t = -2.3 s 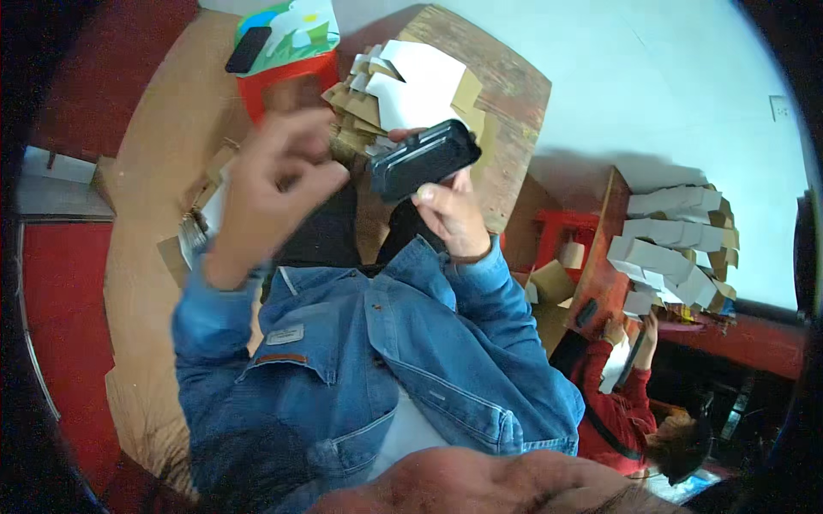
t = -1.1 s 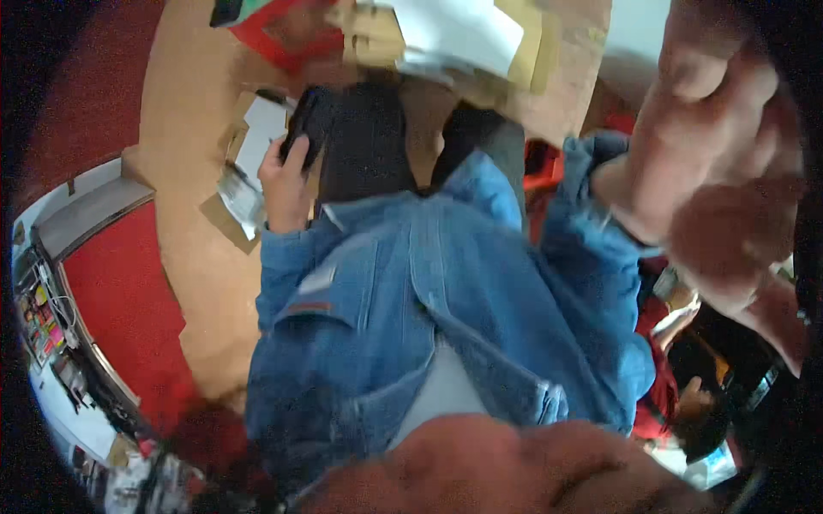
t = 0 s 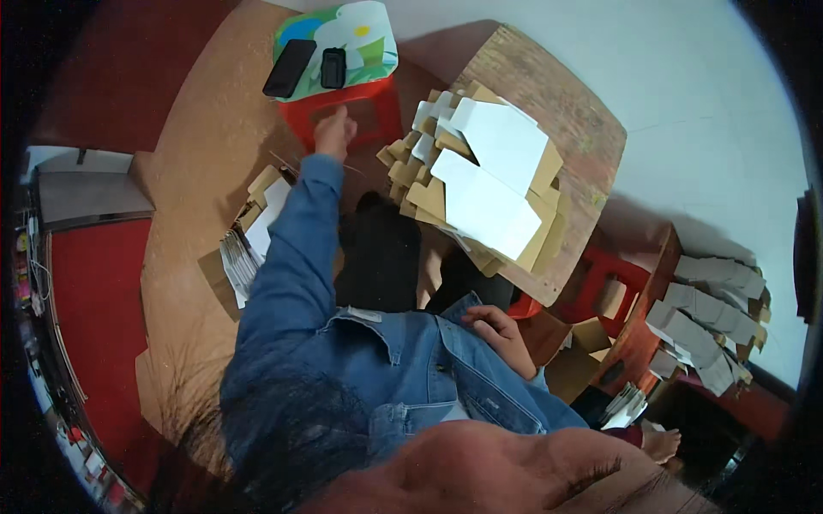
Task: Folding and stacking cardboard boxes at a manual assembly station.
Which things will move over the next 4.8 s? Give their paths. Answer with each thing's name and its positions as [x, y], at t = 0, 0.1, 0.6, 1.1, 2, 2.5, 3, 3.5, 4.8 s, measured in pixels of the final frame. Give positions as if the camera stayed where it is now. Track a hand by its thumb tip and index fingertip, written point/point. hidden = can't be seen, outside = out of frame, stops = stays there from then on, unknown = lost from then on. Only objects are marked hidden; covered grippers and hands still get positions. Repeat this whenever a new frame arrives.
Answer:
white and brown cardboard box: [495, 173] [495, 173] [495, 173] [495, 173] [495, 173] [495, 173] [495, 173] [495, 173] [544, 349]
left hand: [342, 107]/[347, 116] [357, 136]/[360, 143] outside outside [499, 417]/[522, 412] [358, 240]/[353, 222] [370, 183]/[361, 163] [385, 206]/[365, 180] [516, 362]/[529, 358]
right hand: [478, 325]/[470, 311] [471, 325]/[464, 312] [459, 326]/[454, 314] [446, 336]/[444, 322] [444, 321]/[438, 313] [534, 285]/[554, 279] [548, 266]/[542, 251] [553, 272]/[560, 263] [566, 354]/[567, 335]

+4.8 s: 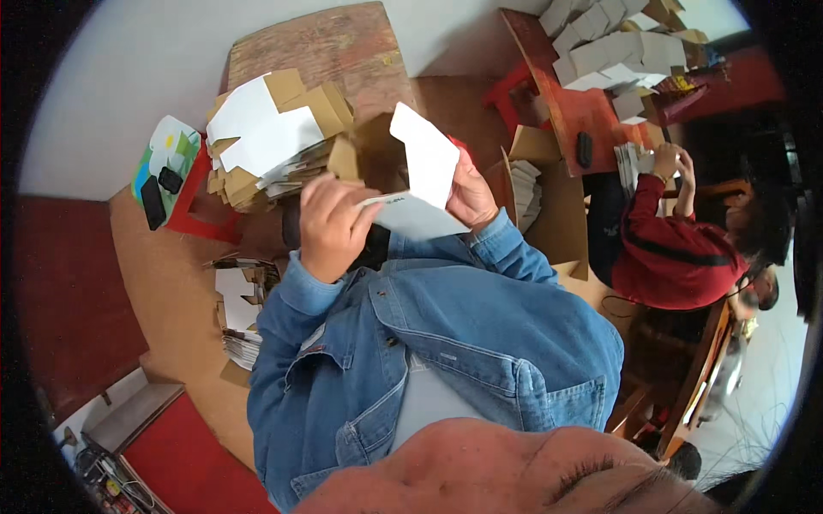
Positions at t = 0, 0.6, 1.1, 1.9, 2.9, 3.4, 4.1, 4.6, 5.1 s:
white and brown cardboard box: [401, 177] [408, 189] [401, 104] [430, 102] [411, 130] [411, 135] [418, 137] [422, 138] [411, 151]
left hand: [379, 208]/[373, 192] [412, 247]/[415, 240] [410, 124]/[414, 115] [314, 154]/[286, 115] [406, 118]/[385, 69] [392, 132]/[391, 108] [422, 155]/[405, 114] [426, 149]/[412, 98] [395, 116]/[390, 120]
right hand: [457, 166]/[443, 153] [419, 197]/[416, 149] [430, 72]/[425, 63] [461, 62]/[454, 57] [415, 83]/[411, 84] [426, 106]/[421, 94] [426, 119]/[426, 99] [439, 121]/[445, 94] [435, 118]/[428, 96]

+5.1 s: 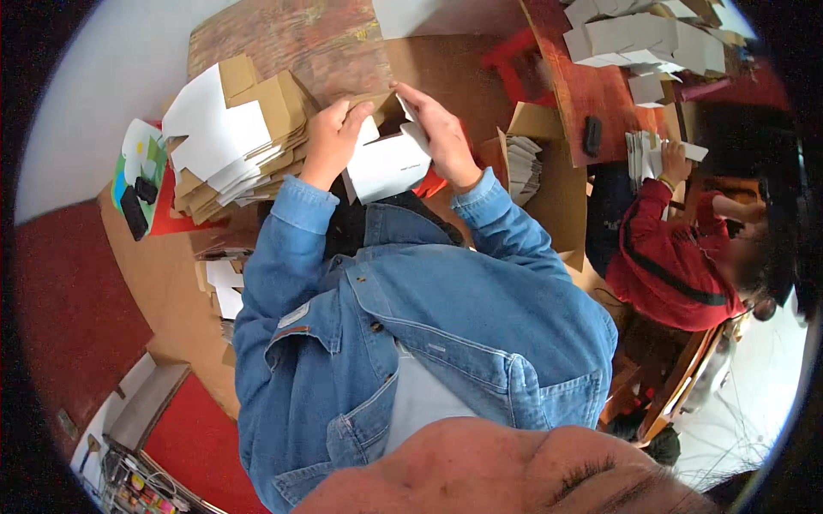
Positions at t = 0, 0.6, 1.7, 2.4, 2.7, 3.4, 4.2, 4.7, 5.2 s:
white and brown cardboard box: [386, 152] [396, 171] [388, 201] [389, 206] [437, 142] [382, 177] [360, 124] [373, 111] [381, 109]
left hand: [367, 109]/[363, 110] [411, 203]/[398, 139] [408, 239]/[344, 182] [413, 241]/[349, 178] [365, 218]/[326, 180] [359, 164]/[344, 161] [345, 115]/[334, 112] [358, 109]/[326, 85] [374, 167]/[372, 163]
right hand: [412, 116]/[405, 85] [404, 140]/[388, 124] [393, 197]/[398, 171] [406, 230]/[392, 177] [485, 130]/[439, 127] [423, 191]/[414, 135] [367, 146]/[365, 140] [364, 128]/[364, 125] [376, 132]/[369, 128]

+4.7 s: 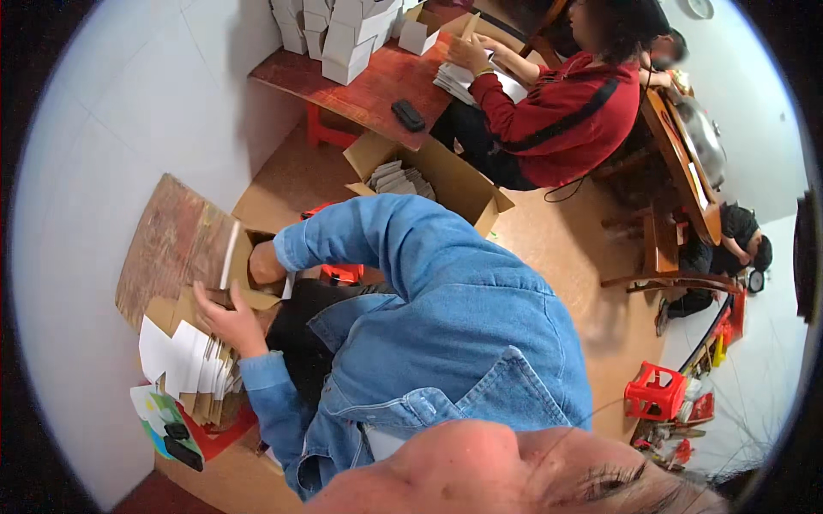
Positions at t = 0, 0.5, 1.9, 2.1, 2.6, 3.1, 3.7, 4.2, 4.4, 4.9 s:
white and brown cardboard box: [255, 266] [257, 260] [179, 221] [179, 237] stops
white and brown cardboard box: [170, 350] [170, 350] [170, 350] [170, 350] [171, 353] [207, 349] [250, 353] [250, 304] [256, 282] [261, 289]
left hand: [234, 279]/[208, 281] [284, 300]/[279, 299] [288, 341]/[269, 333] [269, 366]/[251, 362] [230, 363]/[195, 392] [232, 400]/[185, 414] [280, 397]/[273, 389] [308, 324]/[304, 324] [271, 309]/[259, 299] [263, 282]/[226, 273]
right hand: [267, 278]/[267, 276] [273, 275]/[269, 276] [200, 224]/[196, 225] [200, 242]/[188, 241] [198, 345]/[175, 324] [216, 325]/[204, 322] [272, 292]/[265, 291] [262, 280]/[247, 269] [258, 235]/[254, 228] [254, 246]/[251, 241]

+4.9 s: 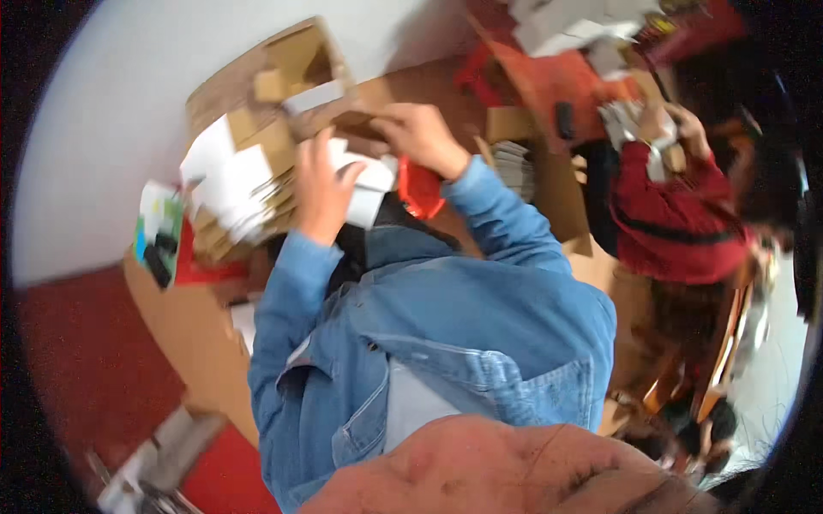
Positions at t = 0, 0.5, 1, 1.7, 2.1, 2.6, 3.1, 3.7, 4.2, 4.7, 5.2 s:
white and brown cardboard box: [356, 167] [360, 172] [361, 179] [355, 191] [359, 189] [360, 192] [356, 182] [355, 188] [355, 189] [370, 167] [372, 165]
left hand: [363, 162]/[334, 130] [358, 166]/[338, 143] [364, 172]/[346, 150] [360, 188]/[340, 164] [360, 190]/[322, 165] [346, 181]/[332, 158] [391, 193]/[357, 168] [402, 223]/[331, 168] [387, 214]/[331, 166] [366, 205]/[319, 157] [341, 182]/[331, 169]
right hand: [377, 126]/[376, 120] [373, 140]/[362, 124] [374, 168]/[365, 136] [367, 188]/[358, 168] [369, 183]/[364, 145] [381, 157]/[374, 141] [380, 145]/[372, 145] [367, 185]/[371, 160] [379, 221]/[363, 158] [408, 133]/[378, 151] [376, 187]/[395, 133]

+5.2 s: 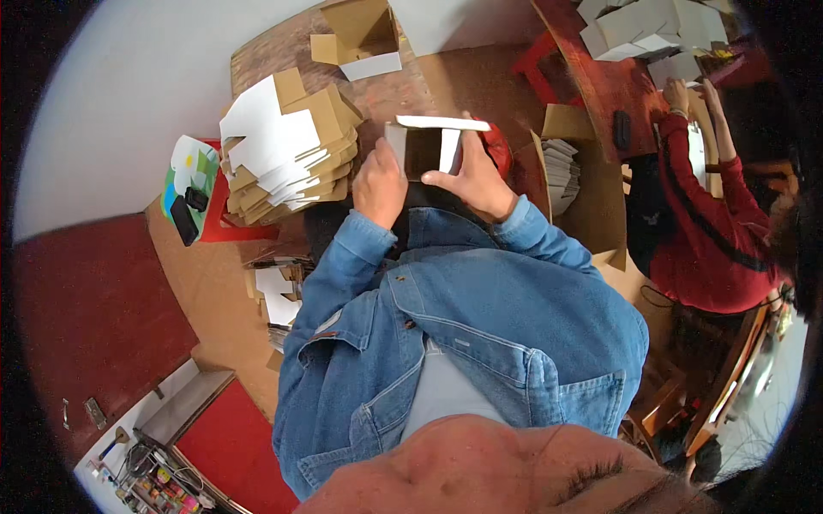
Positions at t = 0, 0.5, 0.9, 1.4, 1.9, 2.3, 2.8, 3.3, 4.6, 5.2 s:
white and brown cardboard box: [431, 145] [384, 60] [352, 26] [350, 33] [408, 17] [387, 12] [377, 9] [388, 10] [379, 16] [377, 11]
left hand: [394, 157]/[385, 142] [344, 86]/[334, 97] [321, 33]/[318, 41] [324, 38]/[320, 49] [358, 50]/[344, 45] [340, 57]/[337, 56] [348, 54]/[341, 56] [367, 50]/[364, 57] [345, 50]/[340, 51] [349, 52]/[339, 59]
right hand: [432, 168]/[460, 116] [420, 60]/[425, 54] [389, 18]/[400, 29] [380, 19]/[391, 14] [393, 52]/[395, 42] [386, 51]/[391, 41] [373, 58]/[379, 44] [364, 52]/[390, 41] [369, 62]/[366, 41] [371, 59]/[376, 48]

